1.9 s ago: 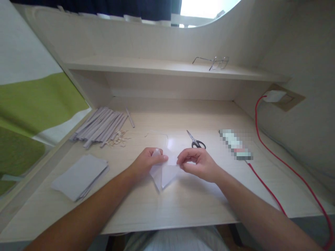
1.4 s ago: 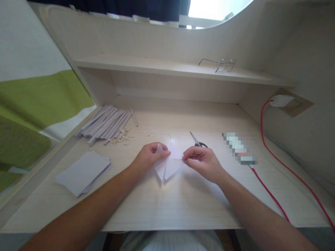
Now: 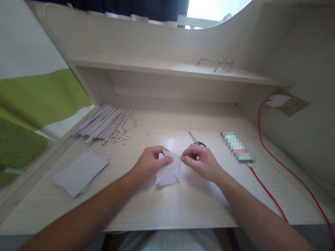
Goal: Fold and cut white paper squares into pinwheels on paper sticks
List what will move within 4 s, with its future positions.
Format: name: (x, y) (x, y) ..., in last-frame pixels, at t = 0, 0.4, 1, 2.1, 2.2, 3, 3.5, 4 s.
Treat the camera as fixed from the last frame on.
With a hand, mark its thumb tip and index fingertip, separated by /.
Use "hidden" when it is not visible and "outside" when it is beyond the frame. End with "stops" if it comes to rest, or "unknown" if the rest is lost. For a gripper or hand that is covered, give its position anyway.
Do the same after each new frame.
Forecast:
white paper pinwheel square: (169, 169) (169, 162) (171, 156) (174, 170) (175, 171) (176, 171) (170, 165) (164, 169)
left hand: (174, 160)/(172, 159) (170, 152)/(169, 154) (170, 150)/(169, 152) (170, 164)/(172, 172) (170, 165)/(171, 172) (171, 167)/(174, 173) (169, 155)/(170, 158) (165, 160)/(166, 161)
right hand: (183, 158)/(183, 162) (185, 156)/(184, 159) (184, 153)/(186, 156) (180, 159)/(175, 155) (180, 158)/(176, 154) (182, 155)/(182, 160) (183, 147)/(183, 151) (155, 133)/(152, 130)

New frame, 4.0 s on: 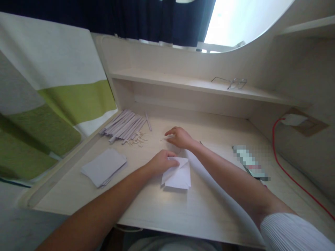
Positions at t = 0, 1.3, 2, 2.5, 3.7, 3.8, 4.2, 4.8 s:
white paper pinwheel square: (177, 174) (192, 148) (182, 176) (184, 175) (186, 182) stops
tiny wooden pin: (162, 140) hidden (190, 165) (192, 160) (194, 161) stops
left hand: (179, 165)/(179, 166) (191, 146)/(189, 146) (186, 162)/(189, 165) (187, 160)/(189, 163) (192, 161)/(191, 164) stops
right hand: (169, 139)/(166, 136) (202, 151)/(205, 159) (190, 172)/(192, 178) (195, 164)/(192, 158) (196, 162)/(198, 162) stops

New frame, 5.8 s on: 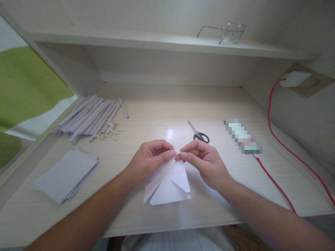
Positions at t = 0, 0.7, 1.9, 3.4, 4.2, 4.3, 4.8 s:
white paper pinwheel square: (169, 182) (169, 177) (175, 171) (176, 165) (175, 157) (175, 156) (174, 149)
left hand: (178, 153)/(175, 157) (173, 152)/(174, 153) (175, 153)/(180, 152) (171, 152)/(176, 152) stops

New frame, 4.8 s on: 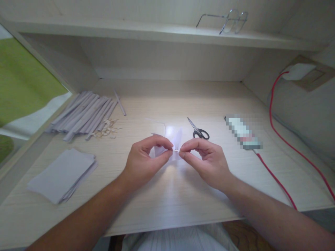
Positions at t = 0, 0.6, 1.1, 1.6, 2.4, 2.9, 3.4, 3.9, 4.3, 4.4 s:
white paper pinwheel square: (173, 146) (173, 150) (173, 157) (174, 158) (174, 159) stops

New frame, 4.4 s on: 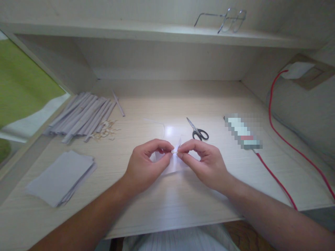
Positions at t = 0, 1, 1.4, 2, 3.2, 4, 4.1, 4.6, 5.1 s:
white paper pinwheel square: (174, 162) (173, 163) (172, 163) (172, 155) (172, 163) stops

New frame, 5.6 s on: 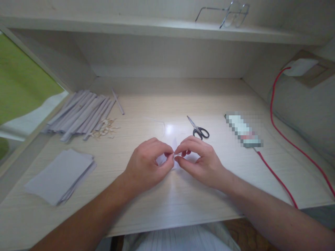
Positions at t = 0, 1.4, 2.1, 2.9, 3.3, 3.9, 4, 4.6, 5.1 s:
white paper pinwheel square: (172, 156) (171, 153) (168, 151) (171, 149) (172, 147) (175, 146) stops
left hand: (171, 155)/(174, 158) (170, 157)/(176, 155) (158, 142)/(161, 138) (160, 142)/(165, 142) (165, 147)/(172, 144) (173, 151)/(173, 147) stops
right hand: (179, 157)/(176, 157) (179, 155)/(177, 157) (179, 149)/(177, 144) (180, 148)/(180, 143) (179, 151)/(177, 148) (180, 152)/(178, 151) (180, 153)/(178, 152) stops

